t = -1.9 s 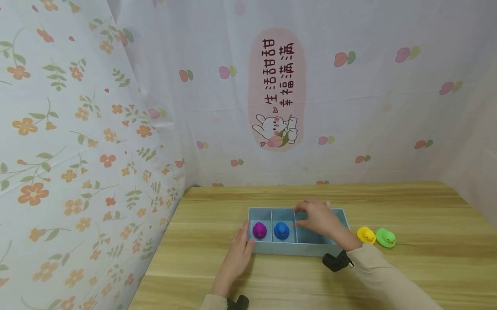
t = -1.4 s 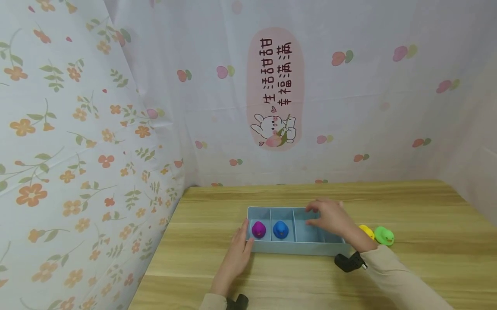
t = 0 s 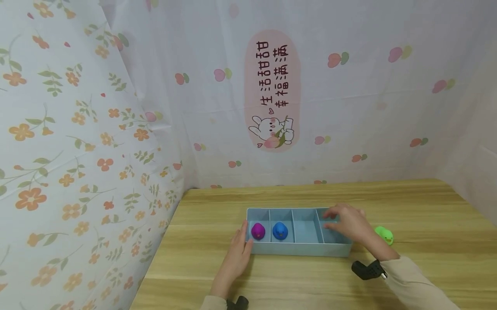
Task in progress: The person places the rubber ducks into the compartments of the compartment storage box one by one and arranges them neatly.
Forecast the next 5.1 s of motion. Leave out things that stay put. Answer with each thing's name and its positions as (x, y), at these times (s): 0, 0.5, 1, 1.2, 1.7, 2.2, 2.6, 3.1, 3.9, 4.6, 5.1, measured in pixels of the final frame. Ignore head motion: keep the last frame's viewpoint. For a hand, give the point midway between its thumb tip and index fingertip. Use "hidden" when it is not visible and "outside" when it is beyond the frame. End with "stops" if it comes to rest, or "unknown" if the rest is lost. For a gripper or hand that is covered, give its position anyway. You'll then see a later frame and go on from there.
right hand: (327, 224) (336, 223) (350, 221) (354, 223) (373, 228) (383, 231) (386, 233) stops

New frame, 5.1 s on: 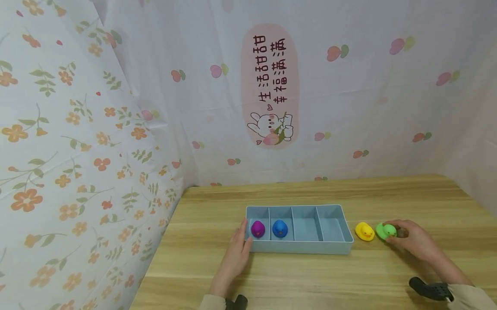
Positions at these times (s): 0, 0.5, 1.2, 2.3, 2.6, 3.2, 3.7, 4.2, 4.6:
green rubber duck: (386, 231) (387, 227) (383, 222) (369, 217) (362, 216) (349, 217) (339, 217) (329, 217) (320, 219)
right hand: (388, 232) (389, 228) (384, 223) (369, 219) (363, 218) (351, 220) (341, 220) (332, 220) (323, 222)

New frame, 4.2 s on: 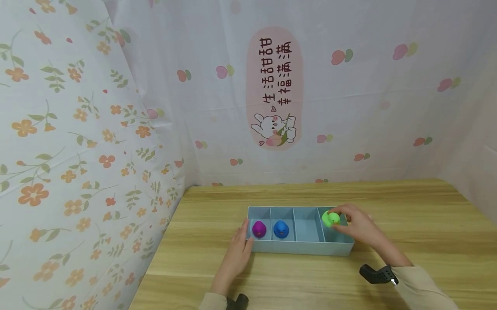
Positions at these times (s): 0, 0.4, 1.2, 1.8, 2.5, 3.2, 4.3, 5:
green rubber duck: (331, 219) (322, 220) (309, 224) (307, 228) stops
right hand: (333, 222) (324, 223) (311, 226) (308, 231) (307, 231) (307, 233) (313, 223) (333, 217)

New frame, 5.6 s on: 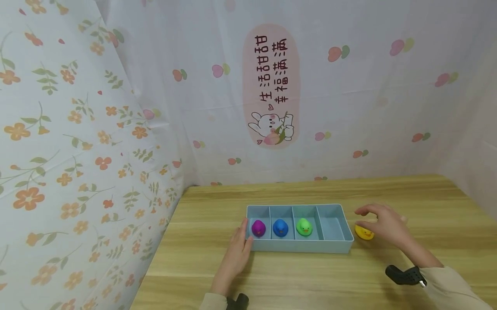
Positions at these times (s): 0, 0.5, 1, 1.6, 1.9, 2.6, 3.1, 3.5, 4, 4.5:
yellow rubber duck: (364, 231) (364, 231) (365, 231) (366, 228) (365, 224) (361, 215) (349, 212) (340, 214) (332, 216) (331, 223)
right hand: (359, 220) (364, 230) (367, 233) (369, 228) (368, 224) (365, 215) (353, 213) (344, 216) (335, 219) (333, 225)

